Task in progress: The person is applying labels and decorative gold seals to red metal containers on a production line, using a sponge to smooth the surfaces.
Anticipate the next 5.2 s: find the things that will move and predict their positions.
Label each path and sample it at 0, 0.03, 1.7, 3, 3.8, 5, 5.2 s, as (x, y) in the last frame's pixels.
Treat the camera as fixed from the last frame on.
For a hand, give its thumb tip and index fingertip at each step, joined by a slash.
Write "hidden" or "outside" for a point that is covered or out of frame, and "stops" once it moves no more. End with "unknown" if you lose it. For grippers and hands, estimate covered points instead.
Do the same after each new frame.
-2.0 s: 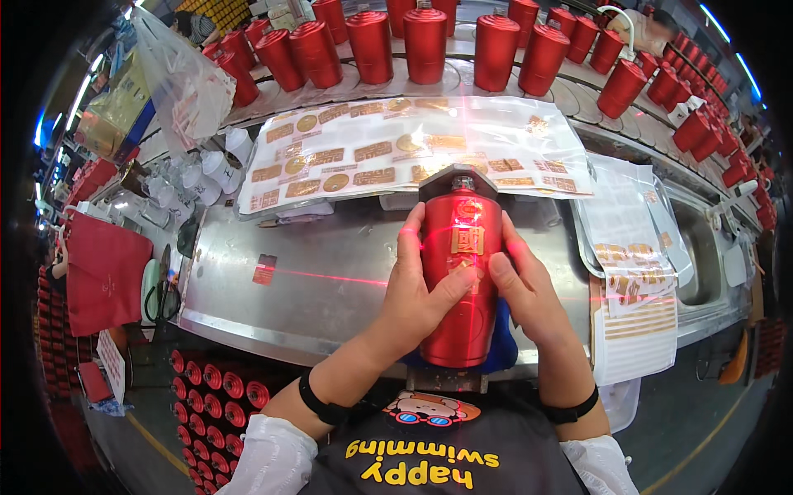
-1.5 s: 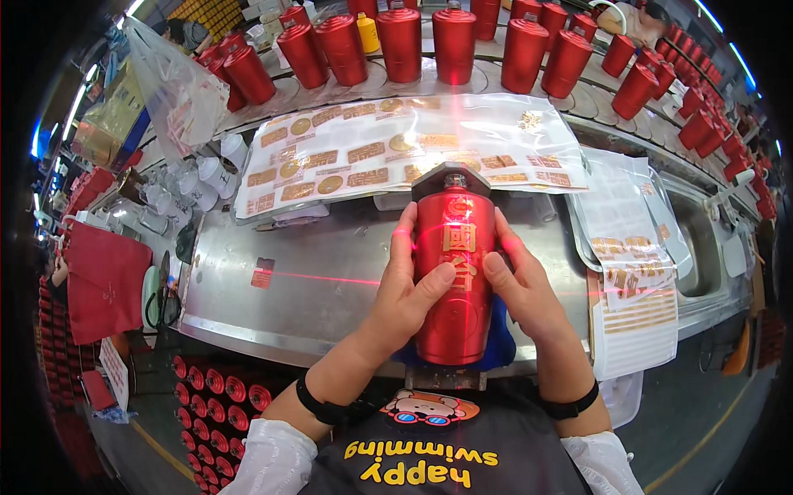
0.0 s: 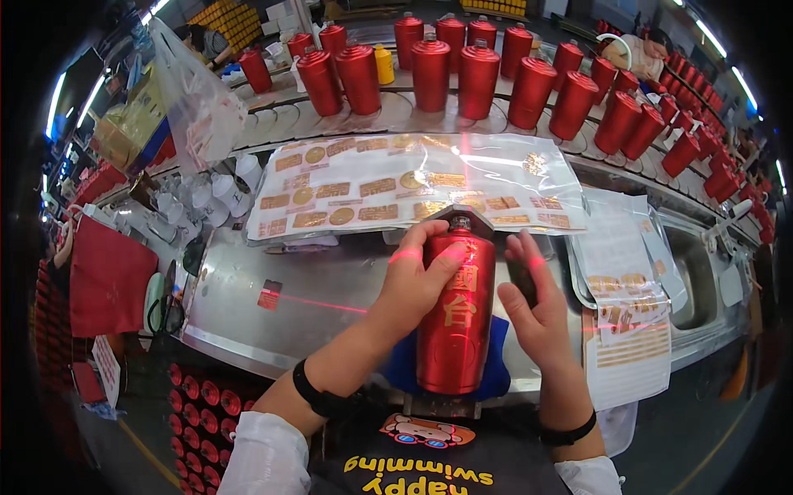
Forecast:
dark green squeegee: (522, 280) (525, 279) hidden hidden (528, 237) (533, 276) (537, 290)
left hand: (451, 250)/(445, 227) (452, 251)/(446, 227) (457, 265)/(443, 227) (449, 258)/(442, 232) (448, 272)/(437, 238) (465, 306)/(486, 255) (473, 357)/(491, 302)
right hand: (500, 286)/(520, 236) (504, 285)/(528, 232) (514, 294)/(497, 257) (477, 251)/(483, 246) (512, 236)/(507, 208) (535, 250)/(536, 238) (539, 269)/(542, 255)

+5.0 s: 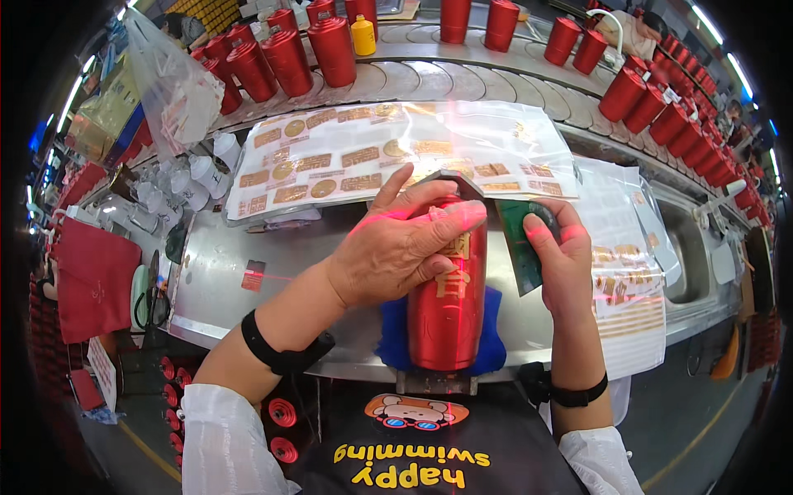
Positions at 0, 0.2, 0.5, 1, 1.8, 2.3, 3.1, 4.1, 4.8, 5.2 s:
dark green squeegee: (525, 243) (530, 257) (497, 241) (447, 303) hidden hidden hidden hidden hidden hidden
gold label strip with round seal: hidden hidden hidden hidden hidden hidden (441, 138) (449, 123) (452, 321) (456, 316)
left hand: (457, 273)/(476, 220) (466, 327)/(483, 270) (452, 362)/(436, 295) (446, 355)/(415, 281) (451, 300)/(459, 230) (440, 326)/(453, 260) (432, 140)/(432, 113) (397, 105)/(394, 108) (425, 327)/(418, 325) (420, 314)/(411, 319)
right hand: (527, 216)/(528, 204) (531, 235)/(534, 221) (489, 239)/(496, 219) (464, 313)/(462, 299) (538, 171)/(517, 159) (506, 181)/(500, 171) (494, 143)/(489, 139) (509, 138)/(513, 129) (516, 316)/(531, 315) (505, 313)/(516, 314)

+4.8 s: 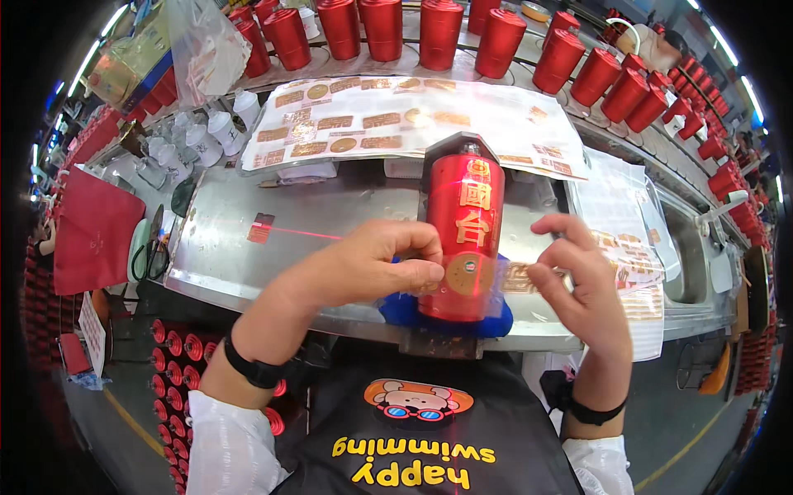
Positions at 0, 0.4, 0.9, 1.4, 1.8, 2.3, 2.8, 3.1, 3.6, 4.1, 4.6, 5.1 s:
dark green squeegee: hidden hidden hidden hidden hidden hidden hidden hidden hidden (506, 279) (474, 331) (449, 341)
left hand: (441, 277)/(432, 277) (434, 268)/(423, 274) (434, 264)/(421, 270) (431, 265)/(418, 270) (432, 264)/(416, 270) (432, 264)/(417, 268) (463, 268)/(424, 223) (463, 263)/(424, 222) (457, 278)/(422, 224) (447, 283)/(421, 219) (447, 302)/(421, 216) (449, 316)/(432, 225)
right hand: (530, 274)/(544, 275) (516, 277)/(526, 281) (510, 277)/(518, 280) (505, 273)/(512, 274) (497, 272)/(508, 227) (478, 274)/(500, 223) (474, 274)/(499, 224) (476, 270)/(500, 222) (477, 284)/(502, 220) (475, 302)/(503, 219) (492, 337)/(490, 324) (486, 341)/(479, 324)

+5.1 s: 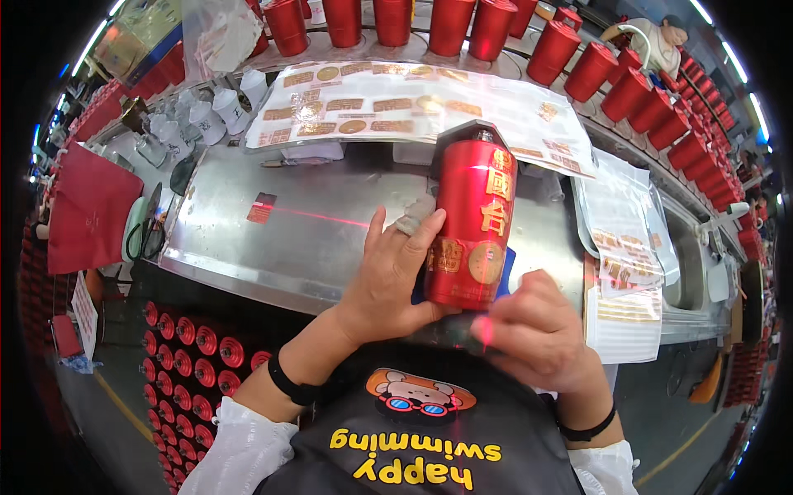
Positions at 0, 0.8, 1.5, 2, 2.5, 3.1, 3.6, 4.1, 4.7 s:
dark green squeegee: (456, 330) (490, 330) (473, 339) (521, 269) (513, 253) (512, 252) hidden hidden hidden
gold label strip with round seal: (481, 261) (480, 262) (475, 263) (481, 263) (480, 263) (475, 261) (472, 262) (468, 261) (463, 263)
left hand: (454, 306)/(443, 210) (455, 307)/(438, 217) (455, 308)/(428, 215) (455, 303)/(438, 212) (470, 249)/(436, 185) (476, 264)/(433, 186) (465, 311)/(442, 190) (450, 256)/(433, 199) (443, 249)/(435, 199)
right hand: (492, 333)/(488, 314) (495, 340)/(501, 323) (484, 341)/(489, 324) (528, 268)/(530, 228) (514, 262)/(519, 219) (510, 262)/(518, 221) (488, 264)/(520, 213) (483, 263)/(519, 213) (481, 259)/(518, 211)

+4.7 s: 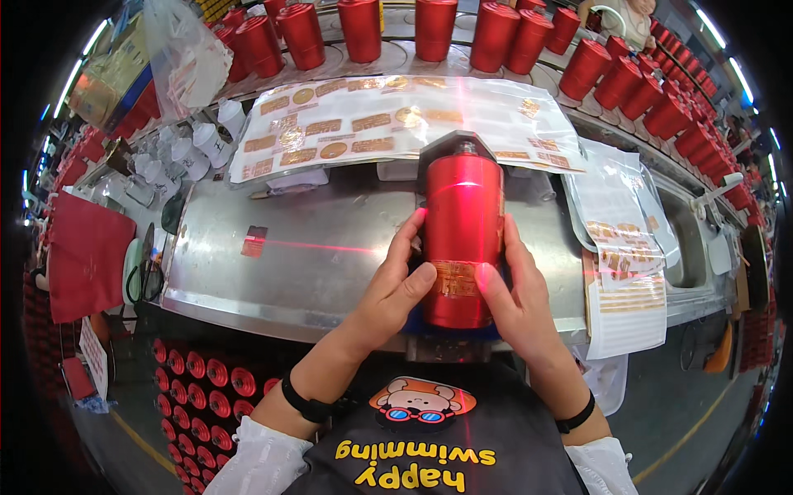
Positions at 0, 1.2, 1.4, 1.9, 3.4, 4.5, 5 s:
left hand: (435, 268)/(423, 215) (412, 259)/(417, 224) (414, 259)/(419, 223) (425, 269)/(417, 270) (419, 267)/(410, 272) (427, 270)/(418, 274) (458, 327)/(451, 269)
right hand: (476, 273)/(508, 218) (494, 267)/(506, 222) (495, 270)/(505, 221) (493, 271)/(503, 224) (467, 314)/(478, 269) (465, 312)/(471, 271) (505, 294)/(513, 251)

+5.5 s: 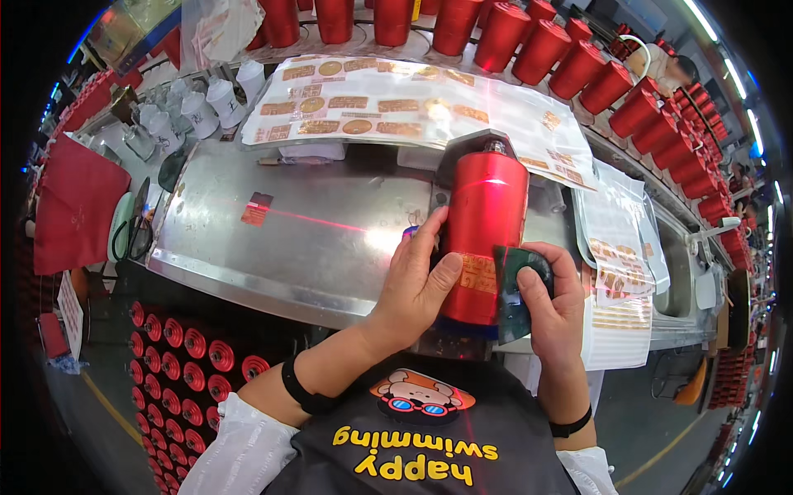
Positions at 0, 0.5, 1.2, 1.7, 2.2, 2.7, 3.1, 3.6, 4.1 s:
dark green squeegee: (519, 290) (518, 289) (519, 286) (499, 262) (511, 272) (521, 282) (513, 292) (523, 293) (530, 263)
gold label strip with round seal: (478, 272) (478, 271) (477, 271) (471, 272) (484, 271) (471, 274) (471, 273) (467, 272) (460, 269)
left hand: (455, 259)/(441, 213) (459, 245)/(446, 209) (456, 244)/(445, 209) (455, 317)/(441, 237) (461, 318)/(441, 231) (464, 315)/(451, 243) (453, 311)/(446, 245) (456, 313)/(436, 240) (458, 317)/(438, 229)
right hand: (521, 272)/(523, 249) (520, 269)/(522, 248) (521, 267)/(522, 247) (515, 292)/(513, 272) (481, 332)/(468, 310) (518, 269)/(519, 261) (519, 279)/(514, 269) (531, 277)/(526, 269) (531, 282)/(530, 249)

